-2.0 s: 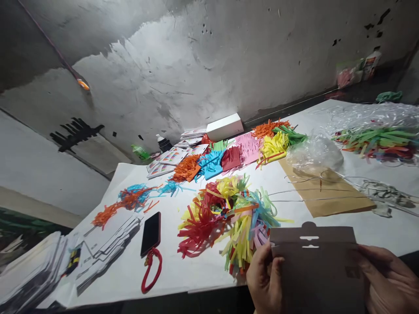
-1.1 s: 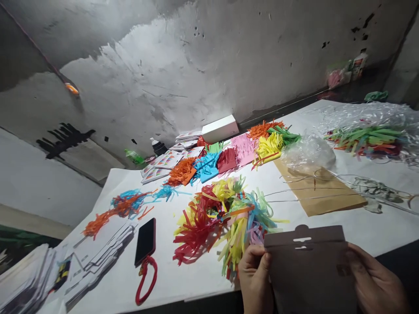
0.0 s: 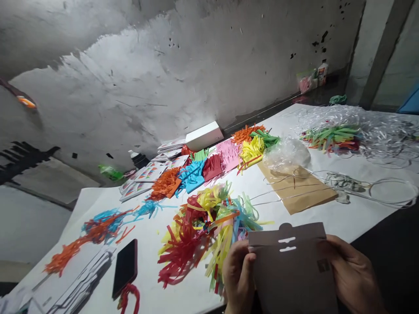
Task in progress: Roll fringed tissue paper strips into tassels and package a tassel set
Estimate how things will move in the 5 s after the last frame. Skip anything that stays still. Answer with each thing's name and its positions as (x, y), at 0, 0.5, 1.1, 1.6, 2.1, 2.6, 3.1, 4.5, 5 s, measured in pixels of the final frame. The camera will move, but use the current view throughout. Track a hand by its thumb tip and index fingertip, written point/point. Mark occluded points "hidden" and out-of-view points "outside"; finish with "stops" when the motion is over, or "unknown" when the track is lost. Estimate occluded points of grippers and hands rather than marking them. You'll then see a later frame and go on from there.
white printed cardboard tassel box: (293, 272) (295, 275) (290, 290) (292, 293) (286, 291) (291, 298) (292, 298) (299, 287) (286, 260)
left hand: (252, 255)/(255, 250) (253, 263)/(260, 262) (247, 273)/(262, 279) (263, 261)/(272, 259) (265, 255)/(270, 238) (271, 260)/(274, 241) (268, 260)/(267, 239) unknown
right hand: (319, 244)/(314, 242) (316, 245)/(312, 245) (317, 255)/(310, 265) (291, 250)/(275, 239) (290, 239)/(274, 240) (292, 250)/(287, 249) (293, 260)/(313, 261) (311, 265)/(315, 277) (337, 239)/(328, 259)

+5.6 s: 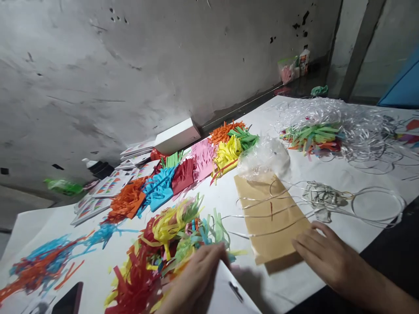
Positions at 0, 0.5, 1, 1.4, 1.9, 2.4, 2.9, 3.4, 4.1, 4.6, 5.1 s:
white printed cardboard tassel box: (229, 298) (269, 312) outside outside outside outside outside outside outside outside outside
tan sticker backing sheet: (272, 218) (283, 229) (284, 235) (283, 235) (288, 237) (288, 236) (288, 238) (289, 246) (292, 251) (289, 247) (289, 247)
left hand: (226, 243)/(228, 265) (276, 268)/(286, 275) (297, 278)/(306, 270) (296, 280)/(305, 274) (299, 287)/(309, 286) (292, 286)/(305, 280) (291, 284)/(306, 281) (292, 286)/(306, 281) (295, 287)/(307, 281) (275, 300)/(276, 265) outside
right hand: (311, 247)/(293, 243) (327, 268)/(319, 256) (325, 277)/(318, 266) (325, 278)/(319, 276) (324, 280)/(318, 282) (327, 282)/(313, 284) (327, 287)/(320, 294) (338, 294)/(328, 301) (352, 313)/outside outside/(357, 312) unknown

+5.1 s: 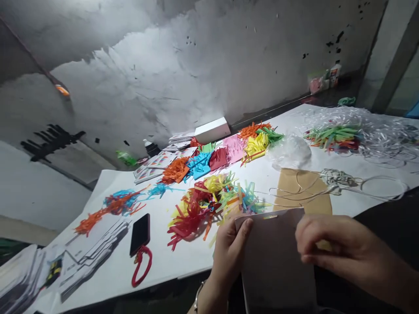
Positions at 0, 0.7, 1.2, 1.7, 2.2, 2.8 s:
white printed cardboard tassel box: (278, 264) (275, 259) (271, 257) (194, 283) (193, 258) (188, 252)
yellow, green, blue and pink tassel bundle: (239, 205) (239, 205) (239, 205) (239, 205) (239, 205) (243, 222)
left hand: (251, 217)/(256, 225) (252, 219)/(260, 226) (234, 221)/(242, 226) unknown
right hand: (302, 244)/(308, 252) (280, 223)/(276, 220) (292, 223)/(285, 198) (257, 284)/(259, 299) (221, 257)/(217, 260) (247, 222)/(236, 210)

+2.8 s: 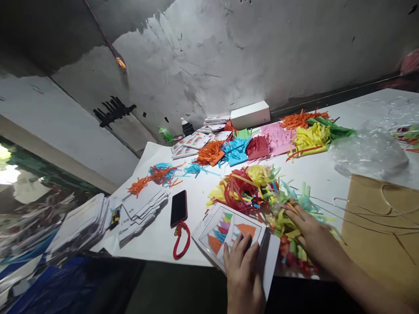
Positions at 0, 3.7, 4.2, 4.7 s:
white printed cardboard tassel box: (232, 244) (304, 263) (294, 255) (301, 261)
left hand: (247, 268)/(258, 245) (304, 292)/(299, 270) unknown
right hand: (300, 229)/(284, 211) (271, 259)/(263, 225) (268, 235)/(262, 218) (261, 239)/(261, 222)

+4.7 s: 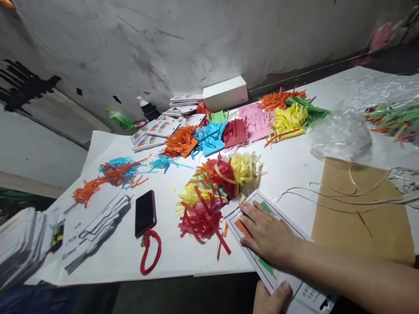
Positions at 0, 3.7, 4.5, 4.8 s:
white printed cardboard tassel box: (278, 253) (285, 298) (310, 306) outside
right hand: (239, 238)/(239, 217) (317, 278)/(325, 242) (339, 270)/(343, 253) (336, 281)/(334, 288)

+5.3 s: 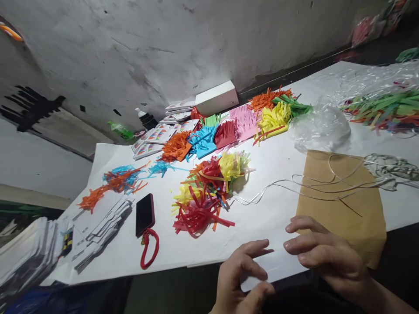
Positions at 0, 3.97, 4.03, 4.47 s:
white printed cardboard tassel box: (278, 275) (292, 278) (293, 277) (295, 276)
left hand: (271, 296)/(267, 274) (294, 262)/(309, 269) (298, 262)/(312, 269) (303, 260)/(312, 266)

